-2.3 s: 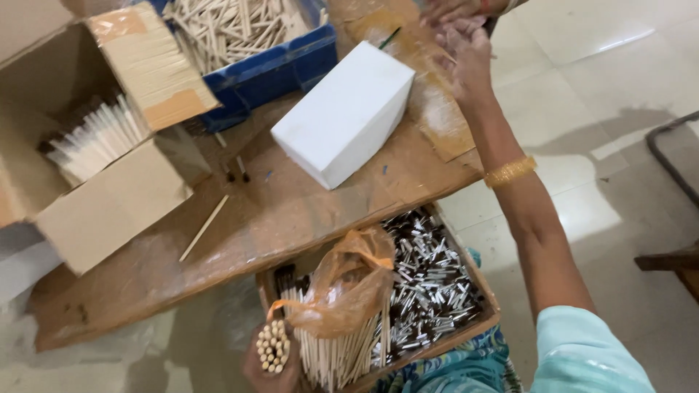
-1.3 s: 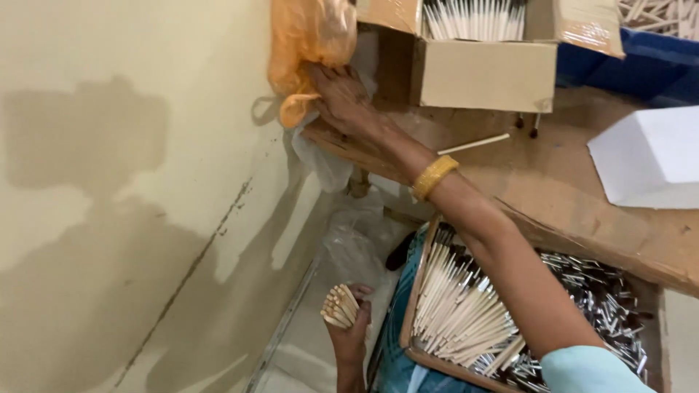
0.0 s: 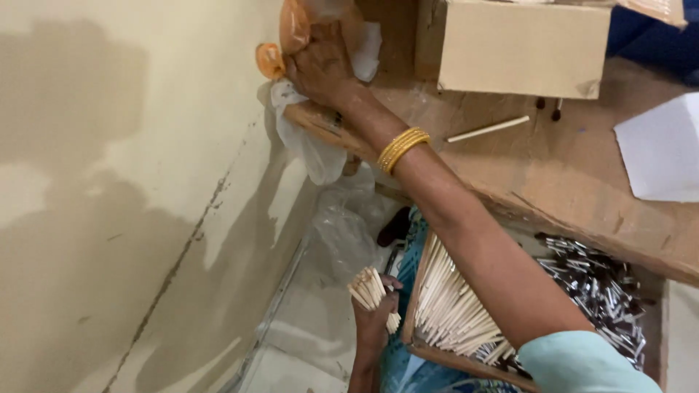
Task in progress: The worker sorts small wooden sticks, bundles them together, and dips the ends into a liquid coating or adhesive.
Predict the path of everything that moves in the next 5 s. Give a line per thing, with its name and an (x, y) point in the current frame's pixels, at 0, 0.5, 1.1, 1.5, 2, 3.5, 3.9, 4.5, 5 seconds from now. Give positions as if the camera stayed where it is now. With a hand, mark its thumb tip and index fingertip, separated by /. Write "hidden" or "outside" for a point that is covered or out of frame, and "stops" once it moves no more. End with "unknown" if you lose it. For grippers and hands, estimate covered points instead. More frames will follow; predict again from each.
orange plastic bag: (299, 29) (343, 59) stops
bundle of wooden sticks: (371, 295) (408, 292) (440, 320) (425, 322) (423, 317) (462, 345) (427, 299) (409, 306) (427, 308)
left hand: (393, 295)/(388, 283) (428, 302)/(424, 288) (451, 341)/(446, 324) (444, 338)/(437, 328) (445, 329)/(437, 316) (463, 349)/(468, 329) (446, 317)/(436, 305) (425, 320)/(416, 305) (444, 322)/(441, 314)
right hand: (287, 64)/(295, 60) (308, 140)/(307, 117) (560, 283)/(551, 265) (544, 283)/(541, 272) (570, 306)/(573, 300) (535, 336)/(540, 318) outside outside (550, 272)/(543, 264)

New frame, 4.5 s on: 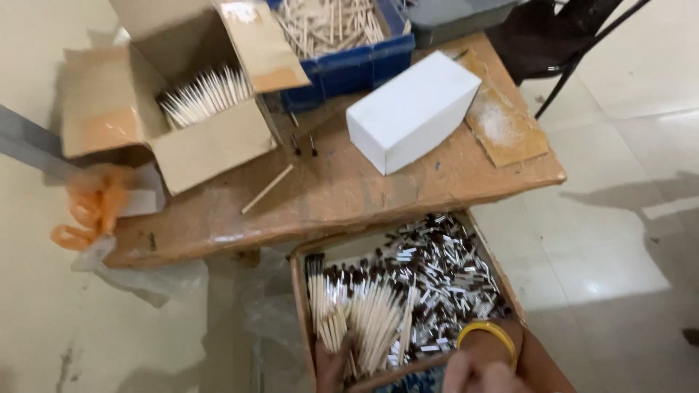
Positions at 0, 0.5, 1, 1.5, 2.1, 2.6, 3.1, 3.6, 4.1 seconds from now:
bundle of wooden sticks: (333, 329) (332, 321) (334, 310) (352, 304) (383, 324) (339, 330) (335, 318) (350, 308) (342, 326)
small wooden-handled brush: hidden hidden (400, 240) (386, 279) hidden hidden (346, 257) stops
left hand: (349, 331)/(341, 324) (350, 322)/(348, 317) (358, 308)/(356, 301) (375, 307)/(377, 301) (380, 331)/(372, 309) (352, 336)/(346, 331) (352, 322)/(350, 315) (372, 312)/(375, 306) (354, 329)/(349, 316)
right hand: (450, 274)/(442, 252) (407, 229)/(399, 226) (393, 244)/(393, 239) (398, 263)/(398, 268) (394, 269)/(391, 269) (394, 257)/(395, 255) (405, 238)/(411, 232) (391, 272)/(389, 273) (399, 249)/(402, 251)

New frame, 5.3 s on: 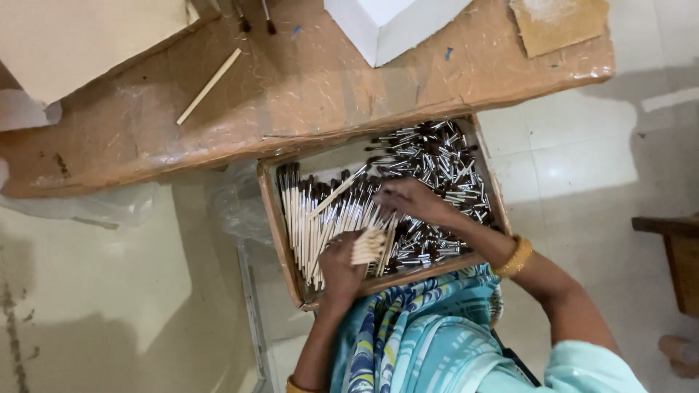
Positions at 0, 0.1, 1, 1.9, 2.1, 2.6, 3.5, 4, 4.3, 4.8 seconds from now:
bundle of wooden sticks: (368, 247) (351, 249) (343, 243) (328, 236) (347, 228) (370, 244) (341, 233) (367, 253) (332, 263) (342, 240)
left hand: (368, 248)/(362, 236) (356, 252)/(349, 238) (368, 245)/(368, 235) (355, 239)/(354, 231) (366, 233)/(372, 221) (366, 245)/(361, 226) (363, 237)/(369, 224) (364, 254)/(364, 240) (348, 263)/(346, 252) (363, 244)/(373, 252)
right hand: (378, 197)/(381, 203) (380, 182)/(382, 184) (389, 201)/(388, 204) (399, 158)/(396, 158) (395, 178)/(394, 177) (374, 195)/(375, 195) (387, 189)/(384, 191) (383, 201)/(383, 205) (406, 171)/(395, 165) (383, 197)/(379, 197)

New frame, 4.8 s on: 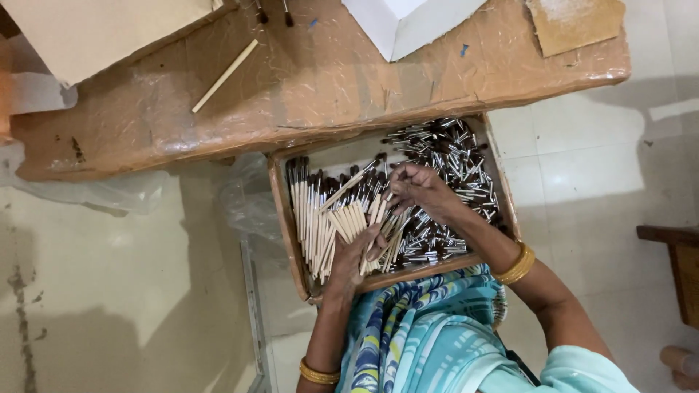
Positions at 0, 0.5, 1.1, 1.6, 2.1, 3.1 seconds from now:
bundle of wooden sticks: (351, 225) (348, 230) (344, 242) (343, 225) (344, 222) (337, 223)
left hand: (372, 231)/(381, 238) (373, 231)/(373, 229) (352, 246)/(349, 234) (361, 226)/(358, 216) (365, 226)/(373, 215) (361, 228)/(366, 231)
right hand: (395, 183)/(391, 183) (379, 197)/(381, 200) (401, 156)/(397, 153) (403, 153)/(400, 149) (390, 181)/(387, 186) (402, 159)/(394, 155)

